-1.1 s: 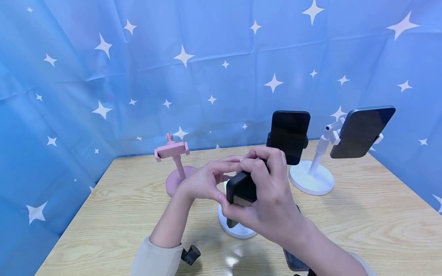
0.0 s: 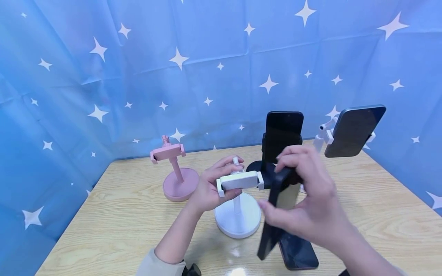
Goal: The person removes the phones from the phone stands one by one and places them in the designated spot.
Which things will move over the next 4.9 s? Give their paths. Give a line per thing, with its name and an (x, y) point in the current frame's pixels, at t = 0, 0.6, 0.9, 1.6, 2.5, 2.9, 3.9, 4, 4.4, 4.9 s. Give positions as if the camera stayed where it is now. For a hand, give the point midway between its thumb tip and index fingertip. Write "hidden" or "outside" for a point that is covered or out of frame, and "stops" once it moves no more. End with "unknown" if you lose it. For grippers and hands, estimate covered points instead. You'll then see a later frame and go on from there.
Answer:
large black phone: (280, 213) (330, 226) (332, 231) (324, 229) (324, 231) (325, 232) (326, 235) (326, 235) (325, 233) (324, 230)
small white phone stand: (237, 201) (230, 178) (222, 164) (218, 160) stops
left hand: (248, 181) (239, 155) (232, 143) (224, 141) (224, 141) (225, 140) (224, 140) (224, 140) (220, 149) (253, 162)

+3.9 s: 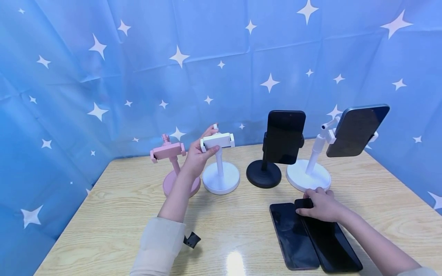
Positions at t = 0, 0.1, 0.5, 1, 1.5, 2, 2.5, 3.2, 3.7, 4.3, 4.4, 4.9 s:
black phone: (284, 136) (284, 136) (284, 136) (284, 136) (284, 136) (285, 138) (287, 140) (284, 149) (280, 168) (274, 187) stops
black phone stand: (264, 161) (264, 161) (264, 161) (264, 161) (264, 161) (266, 163) (265, 164) (258, 174) (252, 194) (248, 211) stops
left hand: (225, 139) (225, 139) (221, 148) (254, 161) (269, 139) (273, 137) (274, 140) (268, 152) (262, 172) (258, 192) stops
right hand: (307, 207) (306, 207) (305, 205) (302, 162) (306, 139) (303, 138) (303, 143) (303, 153) (301, 173) (294, 191) stops

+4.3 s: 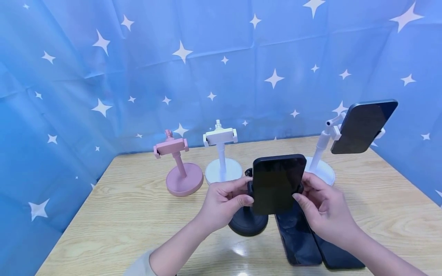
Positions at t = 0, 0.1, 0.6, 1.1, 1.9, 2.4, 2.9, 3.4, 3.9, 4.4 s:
black phone: (278, 184) (277, 184) (277, 185) (277, 184) (268, 183) (266, 181) stops
right hand: (297, 188) (298, 188) (297, 188) (285, 182) (261, 164) stops

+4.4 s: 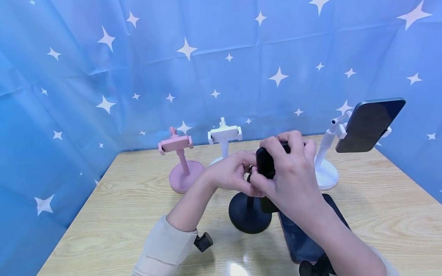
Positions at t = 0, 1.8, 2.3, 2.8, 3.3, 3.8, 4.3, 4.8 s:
black phone: (273, 176) hidden hidden (352, 201) (367, 223) (376, 227) (376, 229) (372, 227)
black phone stand: (251, 200) (250, 200) (252, 198) (254, 198) (255, 197) (263, 180) (267, 153) (267, 153)
left hand: (270, 187) (279, 181) (279, 178) (284, 176) (284, 174) (288, 151) (295, 123) (298, 127)

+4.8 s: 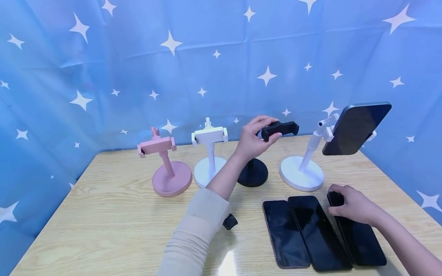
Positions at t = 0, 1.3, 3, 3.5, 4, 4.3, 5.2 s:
black phone: (357, 231) (354, 235) (358, 248) stops
blue-edged phone: (355, 129) (355, 129) (355, 129) (358, 132) (352, 133) (354, 131) (348, 141)
large white phone stand: (308, 154) (308, 154) (308, 154) (311, 156) (318, 161) (317, 160) (311, 194)
left hand: (286, 129) (275, 128) (322, 149) (339, 137) (334, 134) (334, 132) (320, 143)
right hand: (333, 204) (330, 203) (367, 140) (367, 136) (370, 140) (371, 138) (363, 148)

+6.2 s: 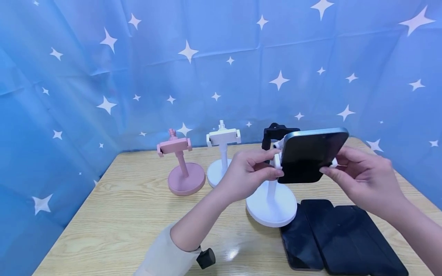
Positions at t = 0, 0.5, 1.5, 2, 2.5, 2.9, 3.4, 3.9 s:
blue-edged phone: (311, 156) (290, 163) (283, 176) (283, 175) (280, 175) (276, 173) (277, 171) (276, 169)
large white phone stand: (272, 186) (257, 191) (251, 199) stops
left hand: (287, 161) (269, 168) (263, 180) (263, 171) (275, 172) (274, 177) (269, 178) (269, 183)
right hand: (325, 162) (304, 167) (296, 180) (297, 172) (262, 172) (260, 160) (266, 158) (264, 159)

